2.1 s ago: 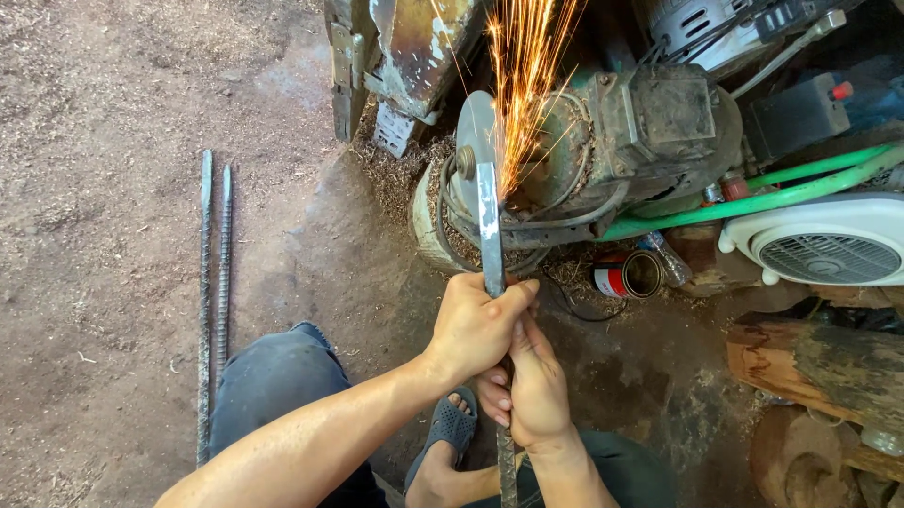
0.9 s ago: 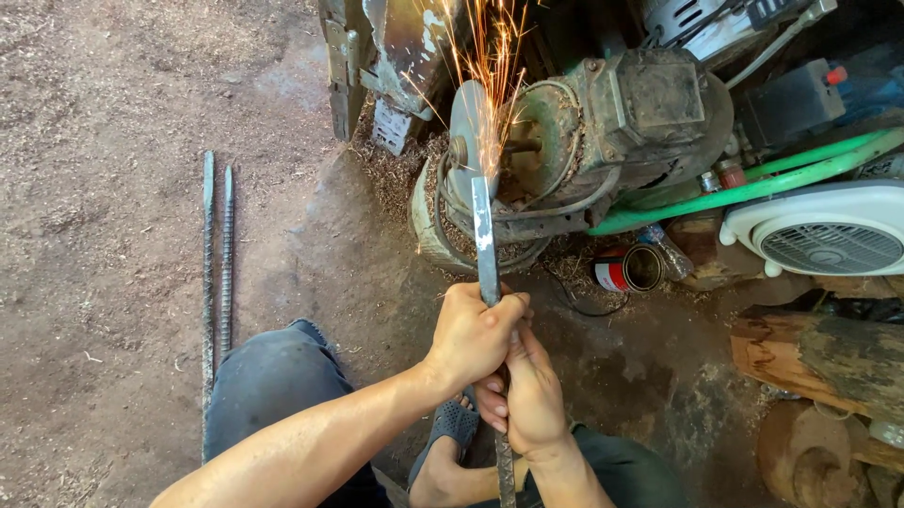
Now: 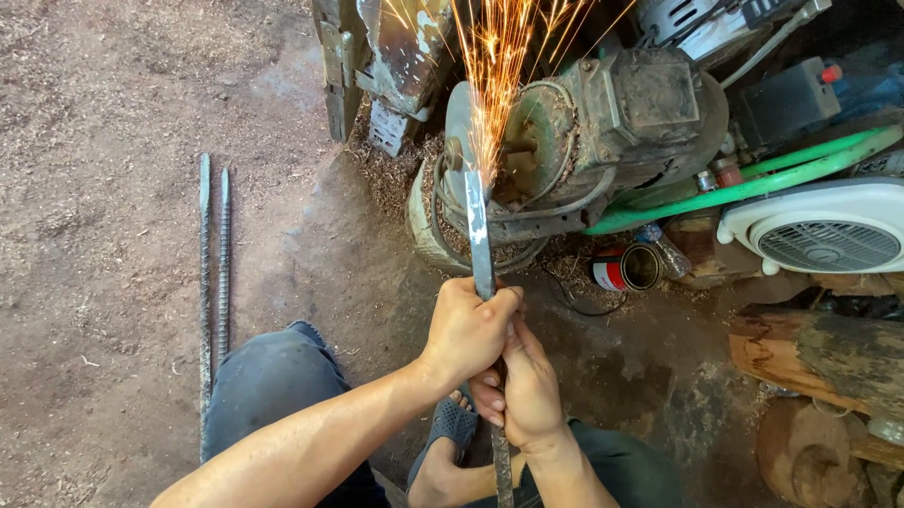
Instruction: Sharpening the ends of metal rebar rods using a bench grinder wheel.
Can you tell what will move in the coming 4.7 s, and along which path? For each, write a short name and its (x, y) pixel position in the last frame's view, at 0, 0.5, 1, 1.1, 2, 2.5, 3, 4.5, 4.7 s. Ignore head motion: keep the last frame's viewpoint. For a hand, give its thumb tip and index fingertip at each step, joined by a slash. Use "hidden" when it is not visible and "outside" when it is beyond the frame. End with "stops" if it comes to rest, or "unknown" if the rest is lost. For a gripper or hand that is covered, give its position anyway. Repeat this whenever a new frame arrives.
rebar rod with flattened tip: (484, 282) (482, 268) (486, 268) (484, 269) (488, 276) (487, 290) (471, 325) (486, 285) (487, 286)
left hand: (511, 290)/(514, 314) (508, 278)/(509, 300) (507, 278)/(505, 309) (507, 278)/(505, 309) (513, 286)/(514, 313) (514, 305)/(523, 321) (493, 372)/(535, 373) (525, 279)/(506, 320) (523, 280)/(503, 322)
right hand: (509, 320)/(480, 309) (509, 306)/(478, 296) (512, 307)/(481, 306) (512, 308)/(481, 306) (514, 314)/(482, 311) (510, 332)/(484, 316) (483, 396)/(480, 362) (516, 317)/(480, 322) (518, 318)/(484, 336)

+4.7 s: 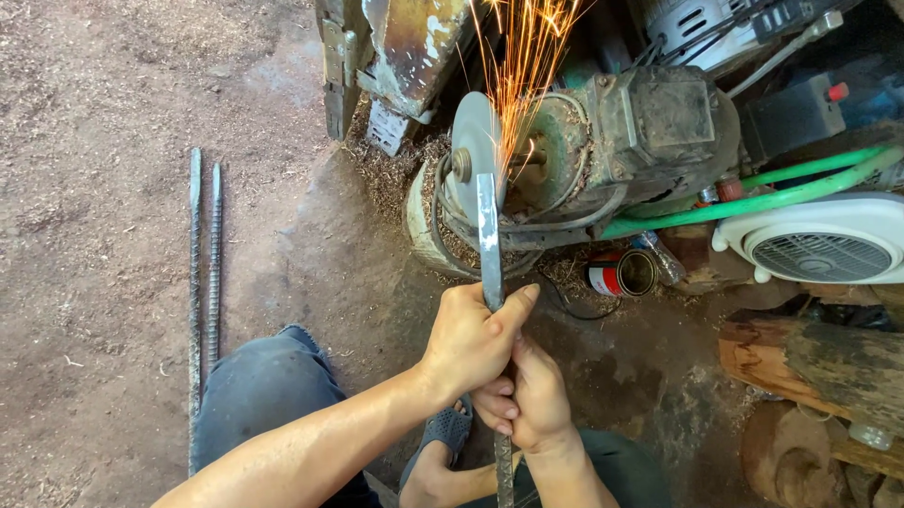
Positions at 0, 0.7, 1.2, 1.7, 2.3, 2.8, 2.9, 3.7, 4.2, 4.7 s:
rebar rod with flattened tip: (493, 294) (492, 299) (492, 302) (488, 298) (489, 300) (490, 308) (489, 307) (474, 342) (480, 344) (485, 343)
left hand: (531, 289)/(509, 331) (525, 294)/(504, 336) (523, 300)/(504, 339) (517, 298)/(503, 334) (516, 305)/(503, 338) (517, 311)/(509, 342) (516, 311)/(507, 342) (505, 379)/(548, 374) (523, 378)/(559, 370) (534, 371)/(560, 363)
right hand: (522, 326)/(487, 343) (518, 334)/(488, 354) (521, 335)/(488, 344) (517, 331)/(485, 347) (516, 335)/(485, 343) (517, 340)/(483, 339) (516, 339)/(481, 340) (474, 389)/(474, 379) (485, 394)/(482, 383) (498, 391)/(481, 376)

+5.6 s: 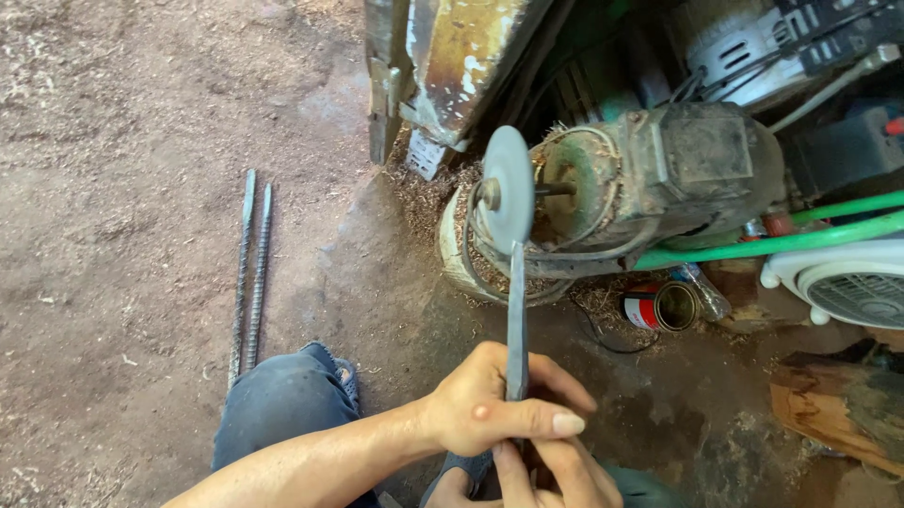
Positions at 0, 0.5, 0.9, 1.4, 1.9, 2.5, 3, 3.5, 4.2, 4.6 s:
rebar rod with flattened tip: (517, 375) (525, 320) (480, 286) (452, 287) (447, 294) (446, 279) (441, 279) (433, 284) (435, 295) (441, 290)
left hand: (565, 424)/(582, 417) (559, 341)/(567, 358) (521, 286)/(518, 326) (481, 298)/(486, 334) (477, 315)/(477, 342) (472, 296)/(478, 325) (467, 298)/(474, 328) (461, 306)/(469, 330) (464, 314)/(468, 338) (470, 311)/(472, 335)
right hand: (512, 437)/(530, 414) (536, 387)/(536, 341) (487, 346)/(479, 308) (460, 357)/(455, 314) (454, 366)/(448, 327) (453, 347)/(450, 310) (449, 348)/(446, 310) (445, 355)/(442, 317) stops

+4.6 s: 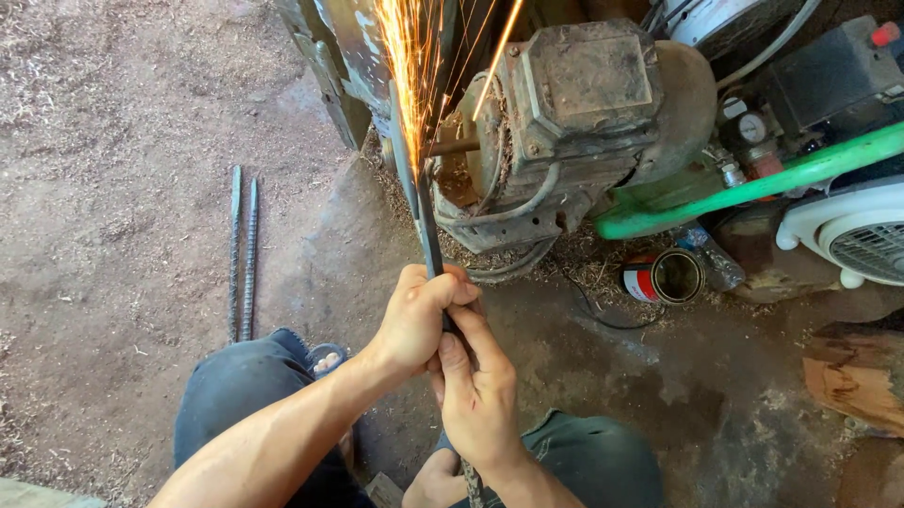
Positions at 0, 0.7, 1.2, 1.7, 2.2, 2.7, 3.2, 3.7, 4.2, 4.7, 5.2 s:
rebar rod with flattened tip: (434, 265) (431, 262) (431, 266) (432, 270) (435, 268) (437, 261) (443, 272) (515, 339) (503, 336) (485, 306) (456, 271)
left hand: (465, 285)/(470, 309) (461, 280)/(468, 306) (463, 286)/(469, 312) (464, 291)/(467, 316) (466, 289)/(472, 310) (466, 281)/(474, 302) (474, 295)/(477, 319) (558, 343)/(525, 374) (542, 344)/(518, 369) (523, 303)/(514, 342) (486, 269)/(494, 310)
right hand: (444, 336)/(442, 297) (442, 331)/(439, 296) (445, 336)/(439, 300) (443, 340)/(436, 307) (447, 340)/(443, 303) (449, 330)/(445, 294) (456, 341)/(451, 307) (535, 400)/(521, 358) (519, 403)/(511, 359) (496, 379)/(496, 338) (465, 344)/(463, 302)

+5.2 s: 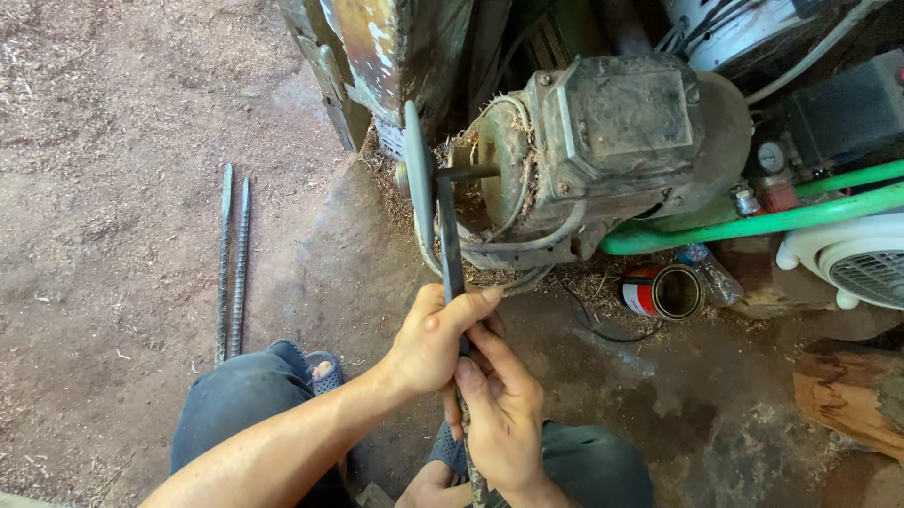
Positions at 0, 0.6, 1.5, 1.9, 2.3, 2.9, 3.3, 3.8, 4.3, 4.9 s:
rebar rod with flattened tip: (455, 288) (445, 295) (442, 301) (441, 302) (460, 290) (488, 274) (487, 260) (504, 344) (487, 348) (473, 344)
left hand: (486, 288)/(492, 331) (475, 309)/(484, 337) (470, 310)/(474, 343) (469, 309)/(474, 345) (483, 310)/(486, 335) (504, 296)/(506, 324) (505, 285)/(509, 309) (539, 363)/(521, 380) (530, 353)/(506, 384) (512, 341)/(515, 366)
right hand: (461, 364)/(460, 320) (454, 370)/(447, 330) (455, 371)/(444, 333) (454, 371)/(443, 333) (473, 365)/(468, 333) (499, 339)/(500, 303) (507, 326)/(506, 286) (526, 395)/(514, 349) (513, 405)/(496, 367) (492, 407)/(480, 370)

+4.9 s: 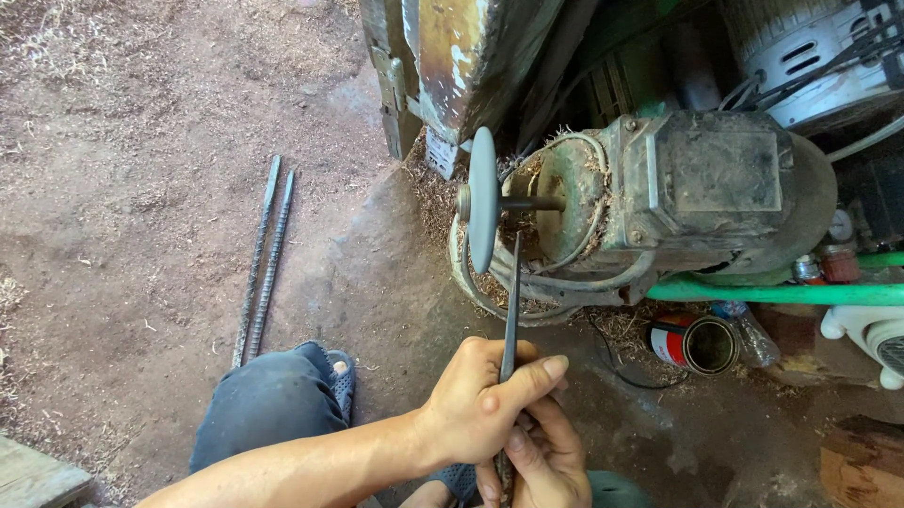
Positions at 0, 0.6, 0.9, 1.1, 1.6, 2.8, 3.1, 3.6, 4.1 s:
rebar rod with flattened tip: (507, 361) (485, 320) (479, 320) (478, 323) (479, 334) (478, 324) (476, 317) (484, 304) (482, 311)
left hand: (556, 365)/(552, 390) (528, 312)/(529, 348) (518, 320)/(522, 350) (515, 326)/(518, 355) (515, 336)/(516, 367) (510, 329)/(516, 356) (511, 323)/(515, 349) (515, 316)/(523, 342) (514, 323)/(523, 349)
right hand: (518, 427)/(507, 387) (494, 386)/(485, 343) (488, 385)/(479, 350) (487, 388)/(475, 354) (488, 396)/(475, 361) (486, 388)/(475, 351) (486, 384)/(476, 348) (489, 372)/(479, 338) (487, 379)/(477, 344)

